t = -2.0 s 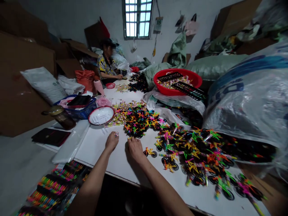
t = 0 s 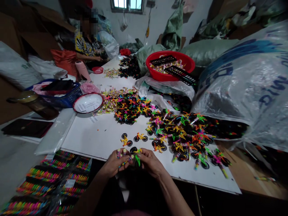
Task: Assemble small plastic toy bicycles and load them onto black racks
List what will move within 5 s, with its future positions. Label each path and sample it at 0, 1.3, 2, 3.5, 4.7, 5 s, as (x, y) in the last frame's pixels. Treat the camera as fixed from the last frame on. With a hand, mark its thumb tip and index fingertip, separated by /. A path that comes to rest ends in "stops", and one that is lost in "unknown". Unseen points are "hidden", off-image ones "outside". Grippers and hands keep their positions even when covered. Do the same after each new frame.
yellow toy bicycle: (141, 137) (137, 145) (136, 150) (144, 146) hidden hidden
yellow and orange toy bicycle: (126, 141) (126, 141) (126, 141) (126, 141) (125, 158) (134, 146)
bunch of small patterned tubes: (122, 154) (122, 148) (125, 156) (122, 151) (120, 147) (121, 147)
left hand: (132, 156)/(128, 157) (129, 149)/(128, 148) (134, 152)/(133, 155) (127, 150)/(127, 149) (131, 147)/(130, 146) (126, 138)/(128, 138)
right hand: (136, 154)/(138, 160) (137, 141)/(137, 144) (136, 149)/(138, 153) (157, 150)/(152, 142) (128, 155)/(120, 151) (137, 145)/(136, 144)

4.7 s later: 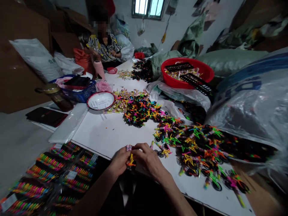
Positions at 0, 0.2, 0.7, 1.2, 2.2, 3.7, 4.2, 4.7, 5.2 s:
yellow and orange toy bicycle: (131, 161) (141, 150) (147, 148) (142, 154) hidden hidden hidden hidden hidden
blue toy bicycle: hidden hidden hidden hidden hidden (134, 143) (135, 145) (130, 148) (142, 148)
bunch of small patterned tubes: (128, 148) (129, 148) (133, 148) (133, 152) hidden hidden hidden hidden hidden
bunch of small pink and yellow tubes: hidden hidden hidden hidden hidden (115, 121) (127, 140) (126, 142) (126, 146)
left hand: (139, 151)/(137, 149) (135, 141)/(136, 141) (137, 149)/(138, 148) (139, 155)/(138, 155) unknown
right hand: (135, 159)/(128, 153) (146, 150)/(145, 149) (146, 148)/(144, 151) (143, 150)/(143, 157) (147, 122)/(145, 115) (138, 144)/(136, 142) (140, 140)/(138, 135) (135, 139)/(132, 136) (143, 148)/(140, 152)

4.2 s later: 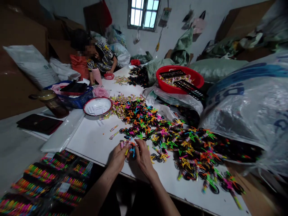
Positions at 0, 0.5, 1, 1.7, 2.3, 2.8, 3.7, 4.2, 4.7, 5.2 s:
blue toy bicycle: (132, 151) (128, 154) (140, 153) (138, 157) (137, 165) (166, 146) hidden hidden hidden hidden
orange toy bicycle with blue handlebar: hidden hidden (134, 144) (134, 144) (134, 144) (134, 144) (130, 156) (132, 156) hidden hidden
bunch of small pink and yellow tubes: (124, 146) (124, 149) (124, 152) (125, 157) (123, 161) (119, 156) (120, 157) (123, 158) (115, 138) (109, 126)
left hand: (132, 142)/(130, 143) (131, 149)/(130, 146) unknown
right hand: (138, 146)/(135, 140) (132, 145)/(129, 142) (141, 153)/(138, 157) (139, 153)/(140, 160) (138, 159)/(138, 165) (168, 147)/(167, 148) (130, 152)/(132, 158) (135, 153)/(136, 160) (139, 142)/(137, 141) (135, 145)/(130, 144)

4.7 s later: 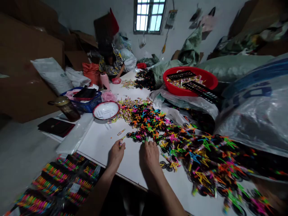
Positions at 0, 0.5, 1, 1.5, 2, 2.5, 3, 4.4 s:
green toy bicycle with yellow handlebar: hidden hidden hidden (140, 156) (138, 169) (141, 166) hidden hidden
bunch of small pink and yellow tubes: (122, 142) (116, 130) (121, 133) (121, 158) (126, 168) (132, 166) (132, 158) (133, 159)
left hand: (125, 143)/(124, 140) (116, 132)/(117, 127) (121, 134)/(123, 135) (126, 157)/(126, 156) (134, 170)/(135, 172) (139, 167)/(140, 170) (138, 158)/(137, 156) (141, 161)/(138, 162)
right hand: (146, 147)/(143, 145) (142, 150)/(137, 149) (147, 141)/(146, 141) (139, 153)/(141, 158) (138, 165)/(140, 170) (143, 162)/(145, 168) (147, 135)/(146, 131) (143, 157)/(146, 163)

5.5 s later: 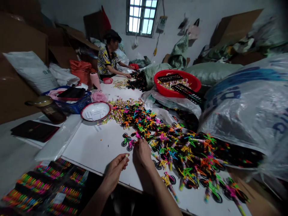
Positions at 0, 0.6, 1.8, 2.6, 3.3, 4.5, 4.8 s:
yellow toy bicycle with orange handlebar: hidden (130, 149) (131, 163) (154, 148) hidden hidden hidden
bunch of small pink and yellow tubes: (127, 155) (119, 154) hidden hidden hidden hidden hidden
left hand: (127, 156)/(128, 155) (123, 155)/(123, 152) (131, 166)/(131, 167) (133, 152)/(132, 147) (115, 133)/(118, 129) (127, 149)/(129, 146) (127, 153)/(130, 152)
right hand: (139, 144)/(139, 143) (131, 154)/(131, 143) (131, 161)/(135, 167) (159, 148)/(158, 152) (148, 155)/(146, 151) (134, 130)/(135, 125) (133, 149)/(131, 150)

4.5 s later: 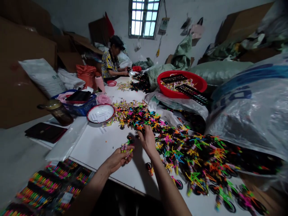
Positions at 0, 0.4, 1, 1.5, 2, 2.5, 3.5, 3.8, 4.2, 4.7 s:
pink toy bicycle: (132, 147) (132, 147) (132, 148) (133, 158) (135, 160) (134, 163) hidden hidden hidden hidden
green toy bicycle with black wheels: (129, 140) (129, 140) (129, 140) (129, 140) (129, 140) (129, 140) (128, 142) (124, 149) (126, 153) (127, 154)
bunch of small patterned tubes: (126, 149) (124, 154) (122, 154) (121, 154) (122, 156) (124, 164) (114, 158) (111, 150) (121, 145) (122, 144)
right hand: (138, 132)/(139, 127) (137, 152)/(136, 153) (131, 145)/(134, 145) (132, 156)/(130, 155) (136, 154)/(137, 161) (134, 160)/(138, 165) (128, 142)/(130, 139) (129, 151)/(128, 148) (131, 153)/(131, 157) (130, 156)/(131, 159)

